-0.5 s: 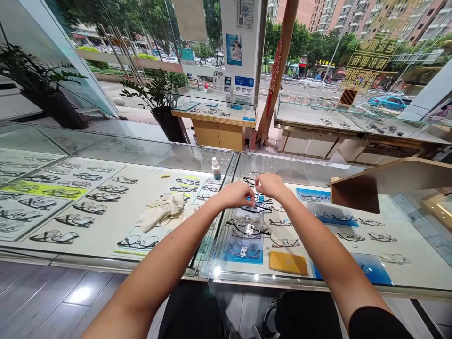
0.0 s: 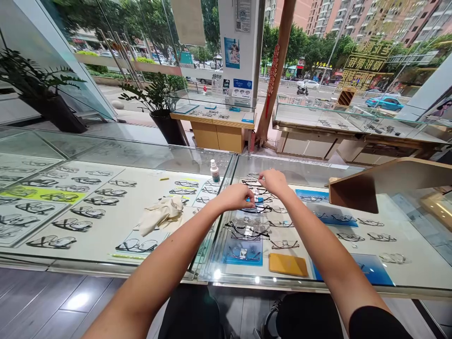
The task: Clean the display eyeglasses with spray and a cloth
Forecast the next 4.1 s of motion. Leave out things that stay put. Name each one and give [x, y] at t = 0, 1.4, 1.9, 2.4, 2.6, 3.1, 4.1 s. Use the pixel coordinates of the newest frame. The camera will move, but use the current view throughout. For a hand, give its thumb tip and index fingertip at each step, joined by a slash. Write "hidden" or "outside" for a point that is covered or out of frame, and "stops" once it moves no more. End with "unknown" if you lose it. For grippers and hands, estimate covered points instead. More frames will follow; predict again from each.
black-framed eyeglasses: [256, 207] [250, 171] [273, 133] [288, 138] [284, 137] [272, 137] [267, 137]
left hand: [253, 207]/[251, 207] [248, 170]/[246, 174] [272, 134]/[268, 138] [289, 142]/[284, 147] [283, 136]/[277, 142] [273, 136]/[267, 141] [267, 134]/[262, 140]
right hand: [261, 180]/[260, 182] [259, 168]/[257, 170] [283, 140]/[279, 145] [297, 143]/[287, 149] [293, 143]/[285, 148] [300, 137]/[293, 141] [269, 154]/[270, 140]

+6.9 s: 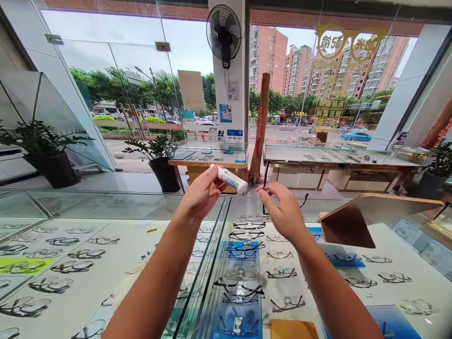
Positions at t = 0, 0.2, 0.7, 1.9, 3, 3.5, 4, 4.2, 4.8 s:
black-framed eyeglasses: [266, 186] [266, 187] [265, 191] [263, 189] [262, 191] [261, 193] [261, 216] [269, 245] outside
small white spray bottle: [230, 180] [220, 187] [225, 183] [236, 197] [215, 199] [215, 202] [215, 208] stops
beige cleaning cloth: [127, 285] [127, 285] [127, 285] [127, 285] [127, 285] [127, 285] [127, 285] outside hidden
left hand: [220, 165]/[223, 169] [220, 164]/[224, 169] [212, 163]/[232, 181] [248, 187]/[241, 206] [220, 204]/[218, 200] [221, 209]/[217, 202] [204, 236]/[205, 225] [169, 266]/[167, 259] [139, 298]/[161, 285]
right hand: [261, 191]/[258, 196] [261, 190]/[257, 197] [263, 187]/[256, 197] [262, 185]/[254, 194] [259, 187]/[251, 195] [260, 188]/[252, 195] [257, 214]/[250, 222] [264, 246]/[255, 252] outside

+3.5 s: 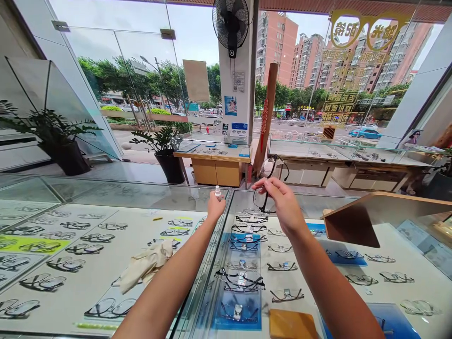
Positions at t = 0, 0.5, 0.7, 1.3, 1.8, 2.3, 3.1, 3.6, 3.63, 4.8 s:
black-framed eyeglasses: [266, 186] [265, 209] [273, 239] outside outside outside outside outside outside outside
beige cleaning cloth: [145, 265] [145, 265] [149, 276] outside hidden hidden hidden hidden hidden hidden
left hand: [224, 201]/[220, 194] [207, 227]/[208, 216] [173, 253]/[171, 247] [145, 283]/[166, 270] outside [224, 325]/outside outside outside outside outside
right hand: [265, 181]/[256, 188] [261, 208]/[254, 215] [267, 240]/[258, 245] outside outside outside outside outside outside outside

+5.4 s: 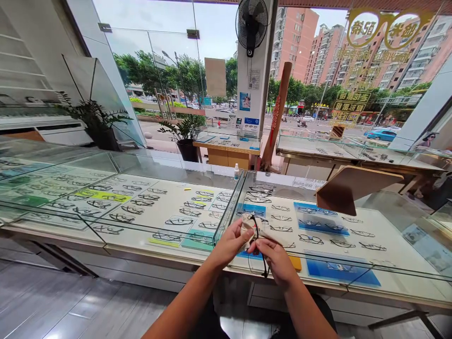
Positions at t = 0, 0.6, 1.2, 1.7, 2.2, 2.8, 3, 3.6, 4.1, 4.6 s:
black-framed eyeglasses: [258, 245] [258, 244] [253, 249] [276, 230] [271, 229] [269, 229] [269, 234] stops
beige cleaning cloth: [248, 229] [250, 229] [248, 232] [252, 239] [256, 255] [261, 249] [259, 261] [258, 255] stops
left hand: [256, 229]/[255, 231] [258, 229]/[256, 227] [251, 219]/[250, 231] [250, 222]/[257, 231] [256, 233]/[263, 243] [268, 234]/[271, 235] [264, 230]/[269, 238] [263, 236]/[268, 235] [266, 242]/[269, 243] [263, 244]/[268, 241]
right hand: [255, 242]/[247, 253] [255, 241]/[248, 252] [250, 245]/[243, 259] [275, 226]/[265, 231] [272, 223]/[263, 231] [268, 226]/[257, 228] [269, 228]/[258, 227] [269, 231]/[263, 233] stops

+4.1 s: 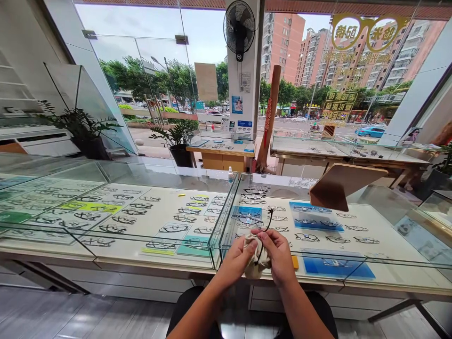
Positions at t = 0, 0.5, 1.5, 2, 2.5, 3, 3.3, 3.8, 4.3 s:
black-framed eyeglasses: [263, 237] [263, 237] [272, 224] [272, 224] [260, 192] [261, 145] stops
beige cleaning cloth: [254, 258] [254, 258] [188, 218] [180, 228] [182, 215] stops
left hand: [259, 243]/[263, 244] [256, 245]/[263, 242] [191, 206]/[194, 200] [206, 219]/[200, 207] [257, 202]/[252, 179] [255, 148]/[244, 136] [254, 148]/[242, 137] [253, 151]/[241, 142] [254, 150]/[243, 142]
right hand: [261, 233]/[259, 238] [261, 234]/[257, 237] [277, 224]/[273, 226] [274, 223]/[271, 227] [267, 192]/[270, 200] [274, 153]/[281, 141] [268, 151]/[276, 142] stops

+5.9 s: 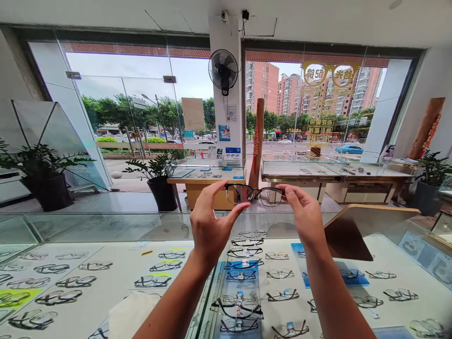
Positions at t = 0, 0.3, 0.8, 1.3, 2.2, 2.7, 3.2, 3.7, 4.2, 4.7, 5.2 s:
black-framed eyeglasses: [256, 195] [256, 195] [253, 199] [255, 211] [257, 207] [253, 198] [253, 254] [255, 267] [239, 241] [238, 242] [232, 232]
left hand: [247, 202]/[229, 183] [247, 201]/[230, 182] [248, 206]/[239, 182] [253, 218]/[249, 190] [251, 208]/[241, 186] [257, 207]/[254, 209] [246, 253]/[246, 254] [254, 266]/[251, 265] [241, 240]/[235, 246] [239, 242]/[234, 247] [232, 230]/[231, 234]
right hand: [286, 188]/[278, 187] [288, 188]/[277, 186] [274, 197]/[270, 195] [262, 212]/[263, 217] [262, 207]/[261, 210] [256, 209]/[250, 206] [274, 203]/[297, 225] [273, 202]/[293, 226] [248, 229]/[244, 219] [244, 231]/[241, 221] [240, 228]/[245, 220]

